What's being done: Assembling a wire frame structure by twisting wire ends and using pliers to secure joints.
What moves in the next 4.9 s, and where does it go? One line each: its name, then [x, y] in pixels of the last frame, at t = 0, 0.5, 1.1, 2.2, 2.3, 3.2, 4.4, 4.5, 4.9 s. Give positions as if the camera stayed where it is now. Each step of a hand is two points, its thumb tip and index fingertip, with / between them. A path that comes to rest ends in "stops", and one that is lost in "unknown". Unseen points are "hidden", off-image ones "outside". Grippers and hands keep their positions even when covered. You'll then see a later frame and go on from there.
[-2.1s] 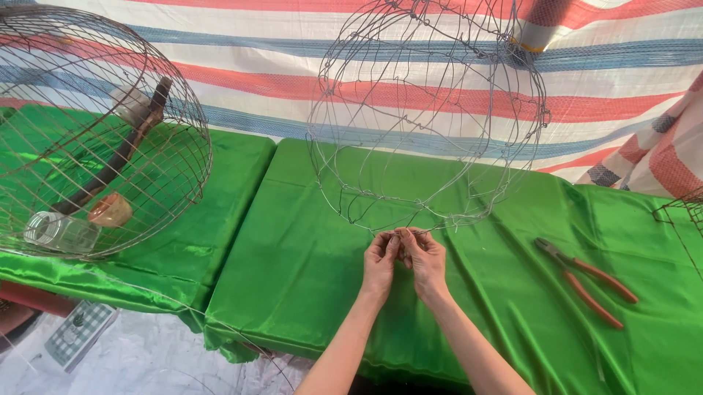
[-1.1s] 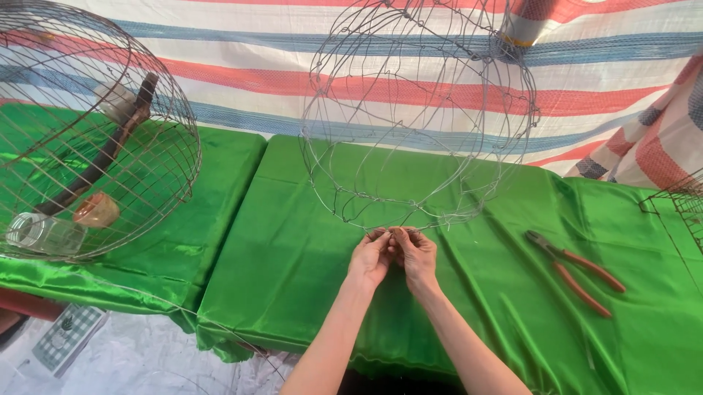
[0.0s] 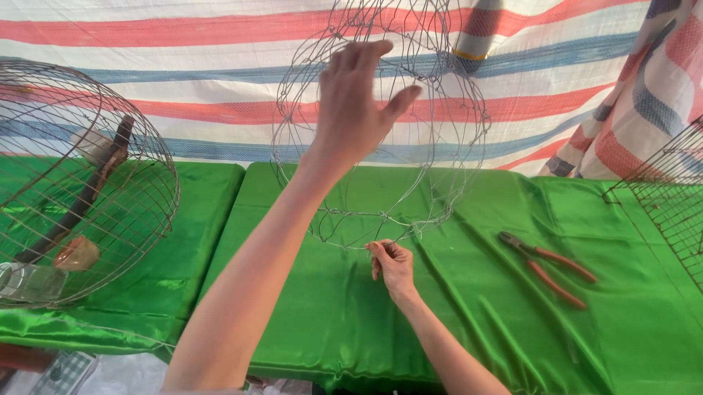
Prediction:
silver wire cage frame: [381, 129] [383, 126] [351, 172] [325, 140] [326, 141] [331, 140] [331, 143] [331, 144] [332, 150]
left hand: [420, 88]/[389, 48] [401, 105]/[395, 57] [363, 176]/[358, 130] [330, 259]/[334, 262] [330, 255]/[333, 259] [331, 255]/[332, 264] [344, 258]/[344, 266] [346, 259]/[345, 268] [347, 263]/[351, 274]
right hand: [373, 245]/[369, 247] [373, 247]/[369, 248] [360, 303]/[355, 304] [335, 268]/[332, 268] [335, 269]/[332, 263] [338, 274]/[337, 256] [350, 264]/[348, 282] [352, 270]/[342, 269] [343, 254]/[336, 281]

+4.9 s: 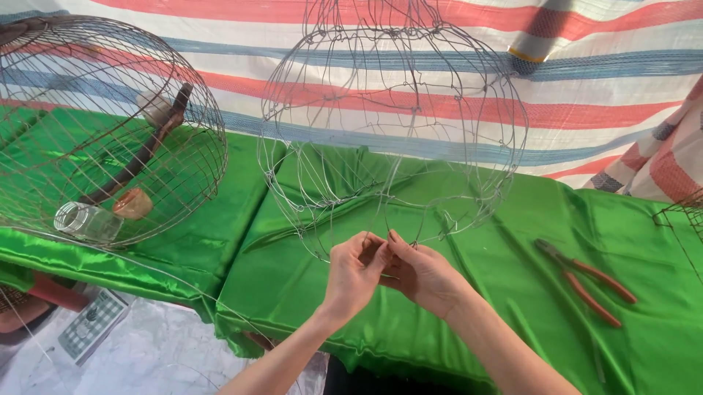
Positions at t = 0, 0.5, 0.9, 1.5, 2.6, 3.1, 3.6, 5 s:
silver wire cage frame: [391, 129] [392, 130] [395, 129] [391, 128] [391, 131] [389, 132] [375, 126] [375, 134]
left hand: [390, 240]/[391, 252] [396, 243]/[395, 250] [396, 245]/[395, 249] [392, 253]/[390, 252] [398, 269]/[374, 227] [472, 207]/[444, 200] [460, 216]/[451, 226] [481, 222]/[467, 231]
right hand: [387, 231]/[377, 255] [388, 225]/[367, 238] [389, 232]/[372, 223] [437, 267]/[419, 240] [451, 225]/[431, 212] [443, 231]/[432, 215] [446, 238]/[444, 215] [448, 241]/[437, 233]

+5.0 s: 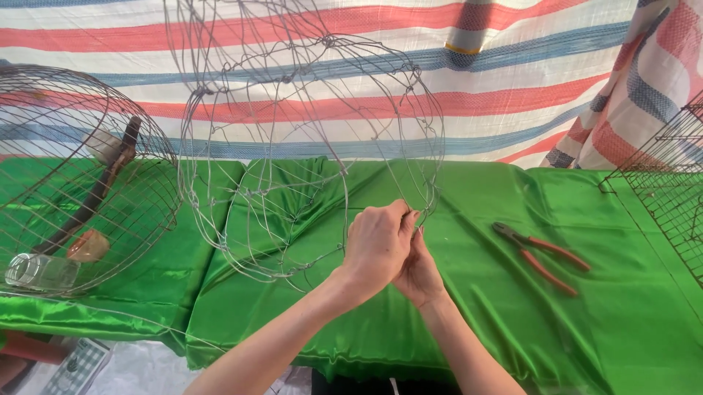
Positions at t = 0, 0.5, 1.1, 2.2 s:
silver wire cage frame: [308, 143] [299, 141] [342, 156] [366, 166]
left hand: [415, 214]/[407, 224] [413, 209]/[408, 222] [435, 270]/[445, 228] [301, 248]/[259, 203]
right hand: [400, 235]/[389, 229] [389, 243]/[381, 230] [426, 246]/[419, 225] [521, 176]/[513, 163]

